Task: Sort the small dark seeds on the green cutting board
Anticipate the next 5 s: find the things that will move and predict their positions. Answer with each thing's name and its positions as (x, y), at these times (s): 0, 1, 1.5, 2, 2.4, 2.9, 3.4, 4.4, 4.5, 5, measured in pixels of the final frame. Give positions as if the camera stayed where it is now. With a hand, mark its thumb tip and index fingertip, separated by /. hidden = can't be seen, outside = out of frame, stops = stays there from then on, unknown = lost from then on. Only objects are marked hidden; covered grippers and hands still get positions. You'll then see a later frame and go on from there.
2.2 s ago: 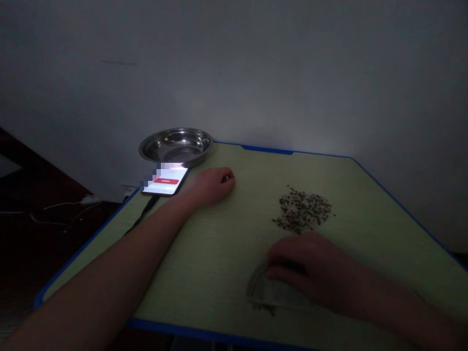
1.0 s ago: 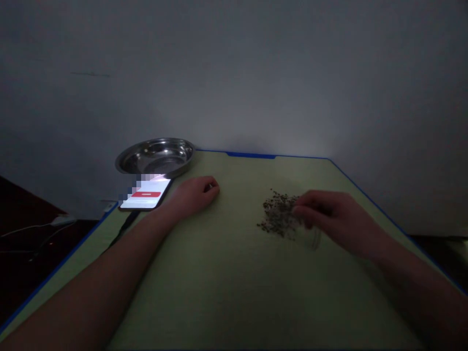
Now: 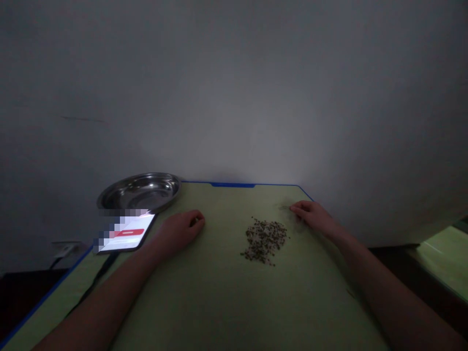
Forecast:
clear plastic protractor: (294, 214) (264, 238) (255, 251) (257, 246) (254, 240) (245, 225) (245, 233) (250, 278) (258, 272) (289, 298)
pile of small dark seeds: (265, 240) (260, 245) (253, 254) (255, 254) (252, 256) (253, 254) (250, 258) (249, 267) (249, 262) (257, 243)
right hand: (290, 208)/(294, 217) (264, 227)/(258, 226) (253, 239)/(245, 240) (257, 234)/(250, 234) (252, 227)/(246, 226) (241, 215)/(238, 216) (240, 222)/(236, 221) (245, 264)/(241, 264) (252, 260)/(248, 262) (278, 285)/(281, 292)

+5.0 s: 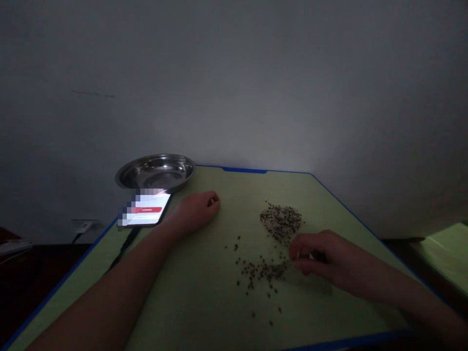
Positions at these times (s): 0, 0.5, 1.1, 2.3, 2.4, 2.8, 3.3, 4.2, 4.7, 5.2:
clear plastic protractor: (307, 274) (291, 288) (274, 264) (256, 262) (255, 260) (276, 243) (280, 241) (258, 240) (267, 252) (267, 251)
right hand: (295, 262)/(298, 268) (282, 272)/(281, 276) (268, 250)/(266, 252) (254, 249)/(249, 250) (254, 245)/(248, 245) (274, 229)/(272, 232) (277, 232)/(273, 234) (258, 225)/(253, 225) (264, 235)/(259, 236) (264, 236)/(259, 236)

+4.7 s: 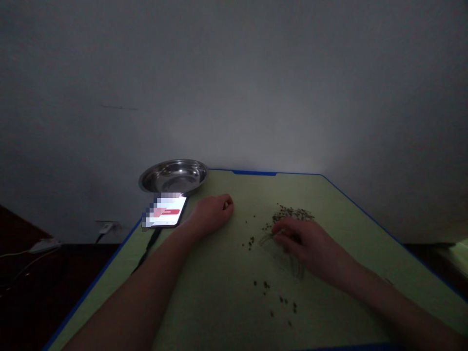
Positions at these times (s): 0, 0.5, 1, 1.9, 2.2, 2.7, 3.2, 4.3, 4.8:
clear plastic protractor: (283, 253) (283, 252) (284, 249) (280, 223) (262, 212) (247, 242) (254, 265) (303, 280) (302, 283)
right hand: (279, 236)/(274, 237) (279, 237)/(274, 238) (280, 232)/(275, 232) (275, 209)/(271, 208) (257, 202)/(256, 203) (237, 231)/(236, 232) (244, 255)/(245, 255) (289, 266)/(292, 270) (292, 267)/(294, 272)

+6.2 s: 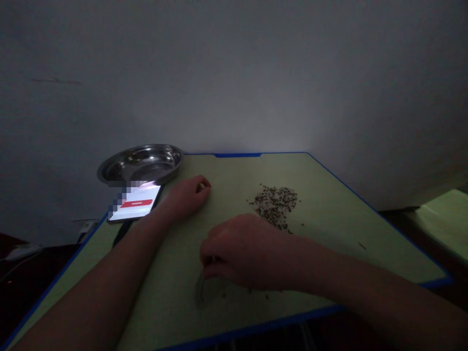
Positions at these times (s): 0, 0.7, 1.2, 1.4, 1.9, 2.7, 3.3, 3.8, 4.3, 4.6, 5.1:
clear plastic protractor: (218, 288) (276, 252) (265, 296) (264, 306) (269, 307) (334, 227) (312, 233) (312, 241) (311, 243) (317, 247) (313, 252)
right hand: (206, 273)/(213, 270) (267, 240)/(268, 245) (250, 279)/(251, 279) (249, 288)/(247, 288) (255, 293)/(253, 295) (330, 209)/(334, 219) (305, 218)/(308, 225) (305, 224)/(308, 232) (303, 227)/(305, 234) (308, 228)/(311, 237) (304, 232)/(306, 240)

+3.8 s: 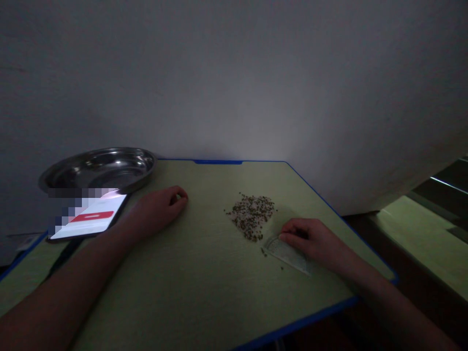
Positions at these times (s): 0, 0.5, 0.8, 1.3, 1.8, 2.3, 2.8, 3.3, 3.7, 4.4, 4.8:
clear plastic protractor: (287, 253) (285, 256) (291, 260) (286, 265) (278, 259) (276, 249) (275, 250) (261, 251) (260, 261) (243, 275) (231, 301)
right hand: (280, 236)/(283, 243) (278, 239)/(280, 246) (282, 240)/(285, 249) (279, 244)/(281, 252) (272, 241)/(274, 248) (269, 230)/(268, 235) (268, 230)/(267, 235) (254, 234)/(253, 237) (255, 246)/(254, 251) (236, 256)/(238, 259) (216, 289)/(217, 284)

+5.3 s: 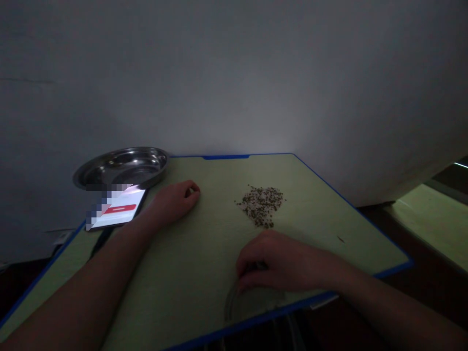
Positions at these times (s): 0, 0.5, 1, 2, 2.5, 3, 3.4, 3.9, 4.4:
clear plastic protractor: (254, 302) (289, 261) (274, 294) (273, 181) (243, 184) (224, 220) (237, 212) (264, 219) (250, 239)
pile of small dark seeds: (261, 205) (261, 205) (261, 205) (261, 205) (258, 203) (247, 212) (241, 219) (248, 217) (249, 215)
right hand: (239, 291)/(238, 290) (278, 247)/(282, 253) (263, 282)/(268, 284) (272, 176)/(274, 180) (241, 178)/(238, 181) (217, 210)/(212, 213) (233, 202)/(232, 206) (256, 211)/(258, 217) (244, 228)/(244, 233)

